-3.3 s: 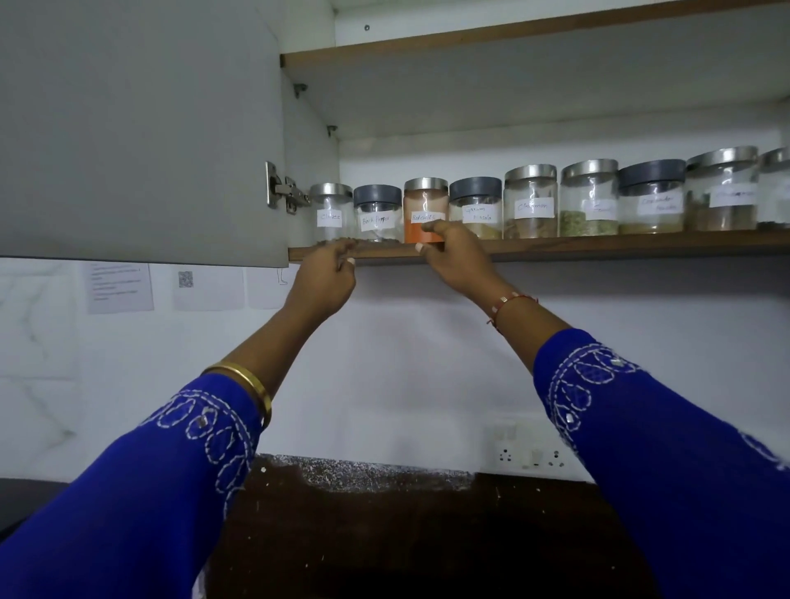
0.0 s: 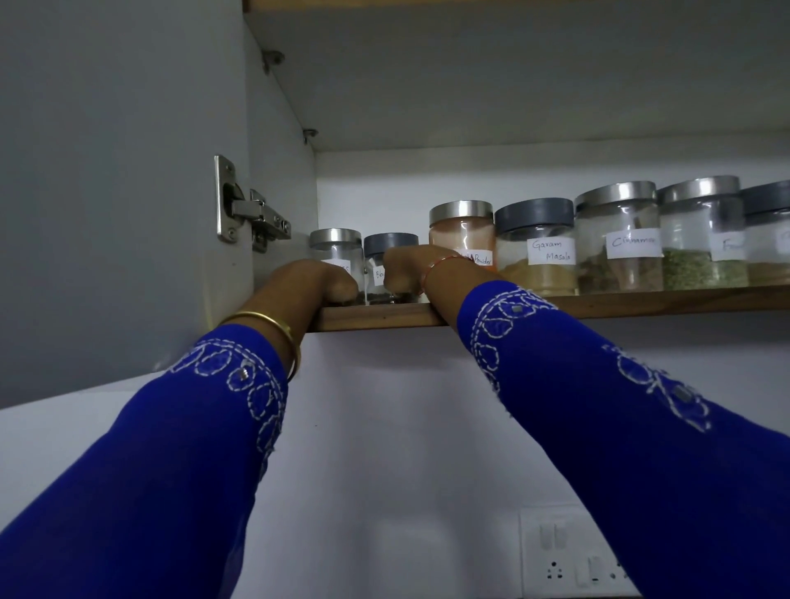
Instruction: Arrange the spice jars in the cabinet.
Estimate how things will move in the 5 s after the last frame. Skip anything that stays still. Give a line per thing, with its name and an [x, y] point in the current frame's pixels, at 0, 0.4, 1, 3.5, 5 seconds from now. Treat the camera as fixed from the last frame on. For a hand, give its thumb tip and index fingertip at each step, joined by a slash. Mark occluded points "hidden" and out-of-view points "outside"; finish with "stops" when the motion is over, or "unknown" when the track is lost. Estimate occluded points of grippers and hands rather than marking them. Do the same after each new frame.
red chilli powder jar: [462, 245] [462, 245] [463, 251] [450, 263] [451, 265]
grey-lidded garam masala jar: [537, 247] [537, 247] [527, 249] [499, 265] [501, 263]

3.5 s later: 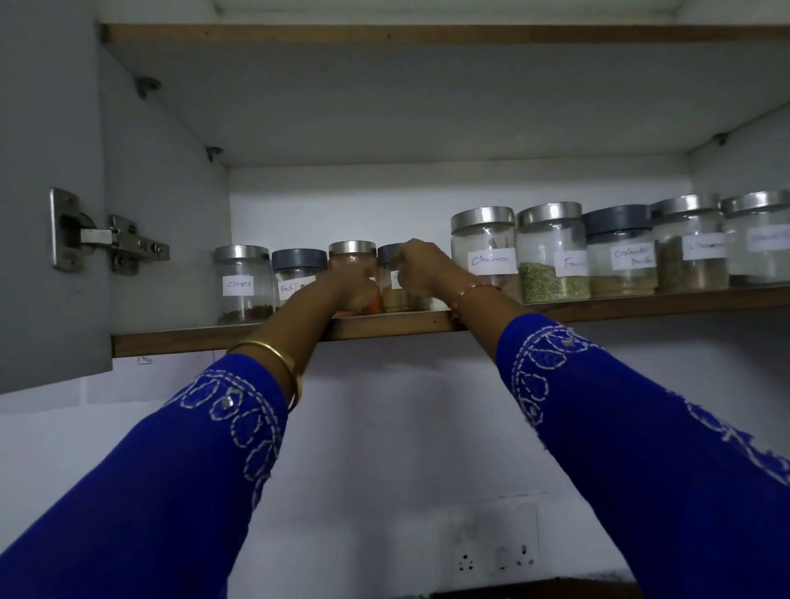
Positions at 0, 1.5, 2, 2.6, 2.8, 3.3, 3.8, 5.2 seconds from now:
steel-lidded cinnamon jar: [485, 254] [484, 254] [476, 259] [468, 263] [464, 265] stops
steel-lidded green fennel jar: [552, 253] [549, 253] [539, 256] [522, 262] [515, 264] [515, 264] [473, 270] [505, 266]
left hand: [372, 288]/[375, 285] [496, 282]/[471, 269] [492, 283]/[467, 262] [482, 273]/[457, 238] [472, 267]/[452, 239] [499, 289]/[485, 287] [495, 296]/[472, 293] [634, 273]/[599, 246]
right hand: [403, 291]/[393, 281] [546, 278]/[581, 257] [546, 278]/[570, 247] [545, 268]/[540, 257] [538, 277]/[531, 264] [534, 285]/[526, 284] [486, 306]/[490, 307] [679, 260]/[722, 223]

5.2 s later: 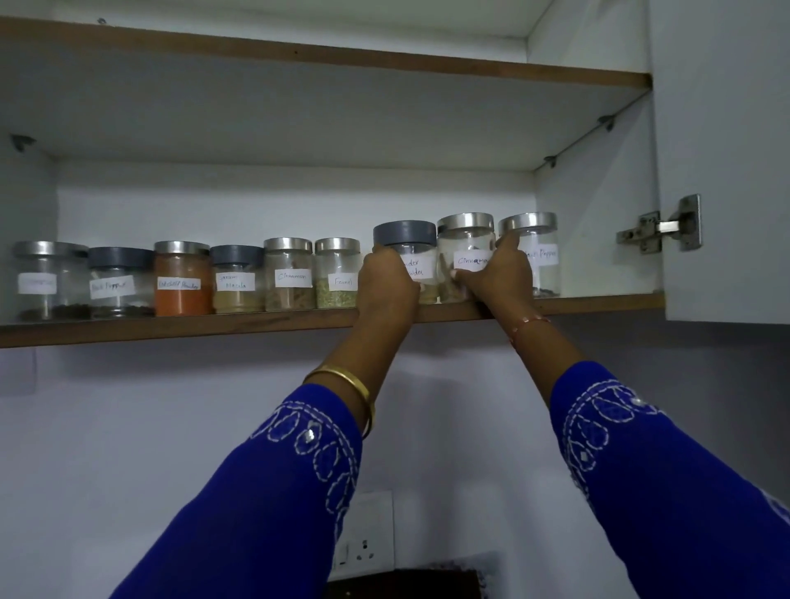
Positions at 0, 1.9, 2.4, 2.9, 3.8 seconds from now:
grey-lidded coriander powder jar: [406, 261] [388, 270] stops
steel-lidded cinnamon jar: [467, 256] hidden hidden [436, 270] [443, 260]

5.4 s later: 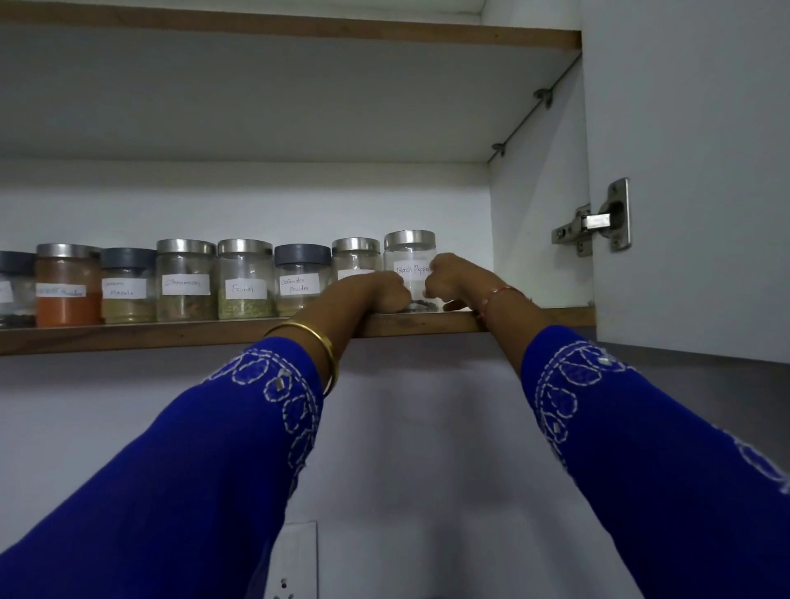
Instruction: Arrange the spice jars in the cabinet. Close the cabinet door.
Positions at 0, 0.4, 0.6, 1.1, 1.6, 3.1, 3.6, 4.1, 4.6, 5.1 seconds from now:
left hand: [402, 298]/[394, 300] [403, 316]/[394, 309] unknown
right hand: [431, 288]/[425, 281] [418, 296]/[417, 305] unknown

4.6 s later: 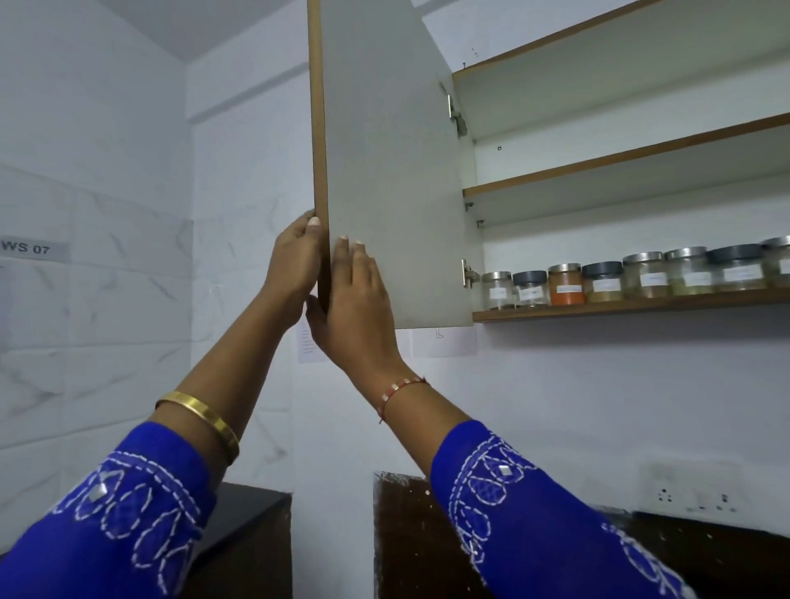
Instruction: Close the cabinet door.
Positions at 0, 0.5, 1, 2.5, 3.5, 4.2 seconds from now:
wooden cabinet door: [393, 173] [427, 176] [505, 163] [512, 203] [569, 203] [569, 203]
left hand: [314, 219]/[333, 206] [401, 228]/[402, 195] [578, 225]/[584, 182] [674, 311]/[675, 275] outside unknown
right hand: [312, 296]/[343, 240] [393, 288]/[413, 224] [607, 269]/[633, 207] [722, 296]/[727, 283] outside unknown

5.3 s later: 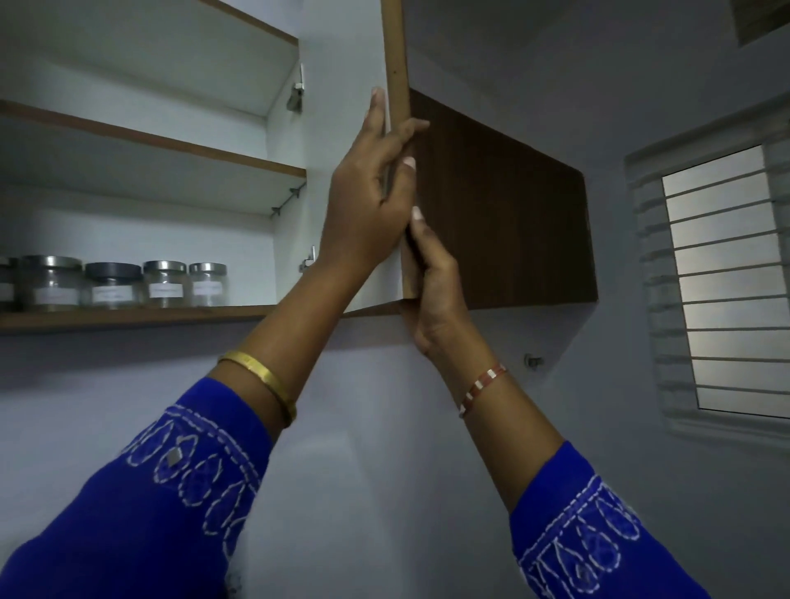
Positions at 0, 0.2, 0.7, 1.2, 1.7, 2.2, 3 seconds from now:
wooden cabinet door: [358, 154] [309, 148] [162, 149] [126, 155] [149, 179] [129, 224] [129, 224]
left hand: [405, 155]/[420, 121] [312, 149]/[329, 111] [48, 162]/[35, 112] outside outside outside outside
right hand: [408, 217]/[377, 210] [319, 221]/[322, 201] [50, 241]/[122, 205] outside/[39, 231] outside/[35, 261] [0, 292]/[36, 259] outside/[25, 293]

